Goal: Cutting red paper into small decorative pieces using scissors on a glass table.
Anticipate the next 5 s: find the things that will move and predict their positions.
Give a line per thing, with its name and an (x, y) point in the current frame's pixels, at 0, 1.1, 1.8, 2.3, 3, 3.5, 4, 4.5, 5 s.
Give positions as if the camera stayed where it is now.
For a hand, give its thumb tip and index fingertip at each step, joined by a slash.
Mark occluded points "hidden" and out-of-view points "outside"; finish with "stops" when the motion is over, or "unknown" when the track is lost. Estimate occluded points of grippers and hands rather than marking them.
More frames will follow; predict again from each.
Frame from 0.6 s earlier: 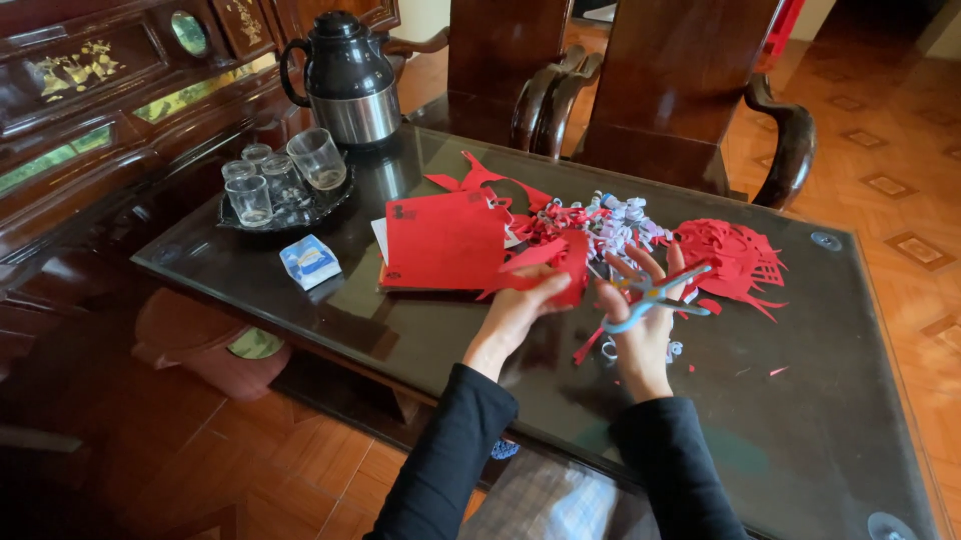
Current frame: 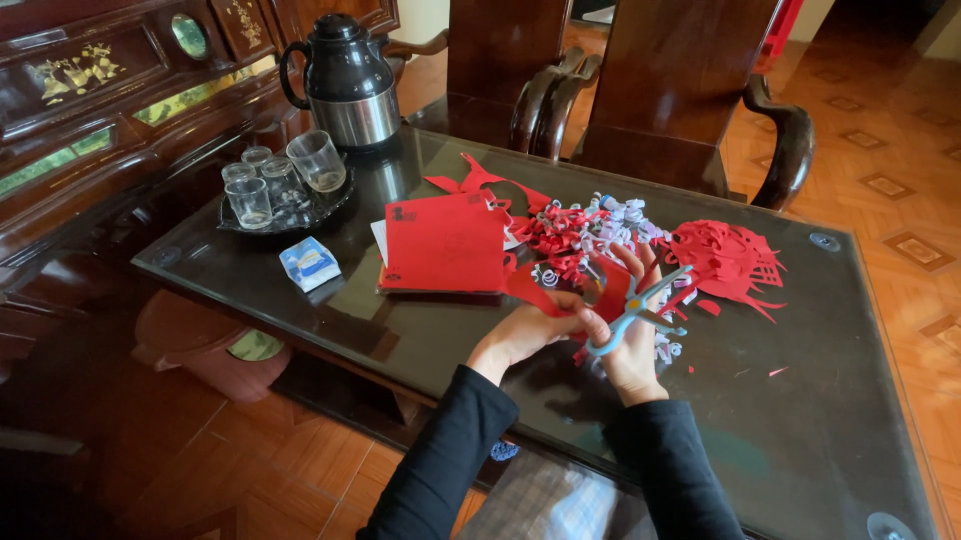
light blue scissors: (637, 306) (640, 301) (706, 297) (725, 375) (720, 374) (695, 356) (695, 356) (695, 356) (706, 367)
partly cut red paper piece: (568, 291) (575, 291) (541, 274) stops
left hand: (594, 319)/(589, 324) (611, 340)/(601, 339) (571, 290)/(560, 289) (565, 284)/(561, 289) (567, 285)/(559, 291) (568, 285)/(561, 298) (573, 284)/(568, 293) (573, 288)/(566, 288) (567, 281)/(562, 288)
right hand: (577, 302)/(649, 240) (607, 297)/(662, 244) (655, 280)/(747, 262) (734, 420)/(758, 399) (724, 401)/(735, 367) (656, 473)/(660, 479) (623, 537)/(601, 532) (716, 343)/(712, 337) (742, 407)/(754, 392)

